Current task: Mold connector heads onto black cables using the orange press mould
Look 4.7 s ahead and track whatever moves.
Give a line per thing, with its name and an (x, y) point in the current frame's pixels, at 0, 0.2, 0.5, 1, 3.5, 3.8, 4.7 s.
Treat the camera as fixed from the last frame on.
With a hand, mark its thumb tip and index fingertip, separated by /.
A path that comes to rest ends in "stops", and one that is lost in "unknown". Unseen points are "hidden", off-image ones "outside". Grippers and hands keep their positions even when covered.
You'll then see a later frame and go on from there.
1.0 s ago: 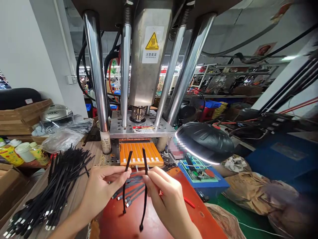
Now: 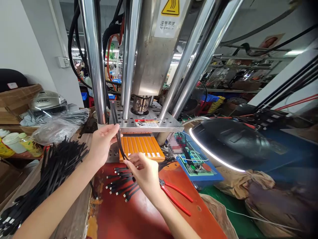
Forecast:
black flat cable: (120, 138) (119, 140) (128, 139) (128, 147) (128, 143) stops
black flat cable: (117, 138) (116, 140) (126, 141) (124, 144) stops
black flat cable: (93, 187) (93, 187) (93, 187) (93, 187) (86, 176) (86, 178) hidden
black flat cable: hidden hidden hidden hidden (151, 170) (151, 170) (160, 169)
left hand: (122, 126)/(121, 129) (120, 124)/(119, 128) (125, 146)/(125, 143) (124, 165)/(128, 153) (86, 154)/(79, 159) (85, 157)/(80, 161) unknown
right hand: (122, 160)/(125, 160) (118, 163)/(121, 168) (124, 150)/(126, 158) (125, 135)/(126, 137) (164, 160)/(169, 168) (163, 161)/(164, 170) (179, 158)/(173, 160)

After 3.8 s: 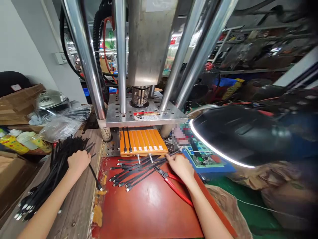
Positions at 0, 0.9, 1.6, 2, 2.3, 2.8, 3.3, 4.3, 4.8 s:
black flat cable: (92, 171) hidden (120, 164) (121, 167) (117, 189) (127, 196) (127, 153) (134, 137) (134, 137)
black flat cable: (155, 163) (162, 162) (124, 183) (130, 164) (142, 172) (139, 199) (131, 152) (141, 145) (139, 141)
right hand: (167, 154)/(169, 163) (183, 151)/(177, 153) (120, 155)/(124, 168) (125, 165)/(131, 182) (137, 176)/(129, 175) (129, 177)/(129, 183) (126, 165)/(134, 177) (142, 140)/(140, 135) (143, 133)/(141, 134)

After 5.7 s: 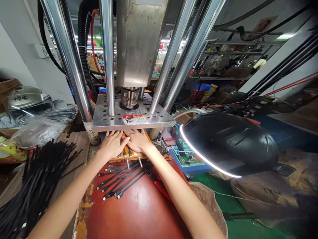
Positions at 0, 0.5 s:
left hand: (127, 138)/(122, 131) (126, 123)/(126, 120)
right hand: (123, 137)/(122, 130) (122, 124)/(120, 120)

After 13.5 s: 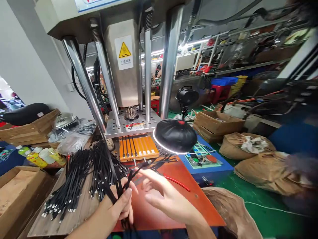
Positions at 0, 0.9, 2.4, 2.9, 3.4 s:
small bunch of black cables: (119, 193) (103, 168) hidden hidden hidden
black flat cable: (139, 169) (141, 183) (154, 168) (158, 163) (143, 171)
left hand: (131, 189)/(138, 195) (105, 144)/(105, 145) (96, 164)/(94, 171) (98, 158)/(96, 165) unknown
right hand: (139, 199)/(132, 175) (152, 184)/(143, 184) (165, 156)/(169, 161) (167, 153)/(166, 160) (139, 171)/(149, 185)

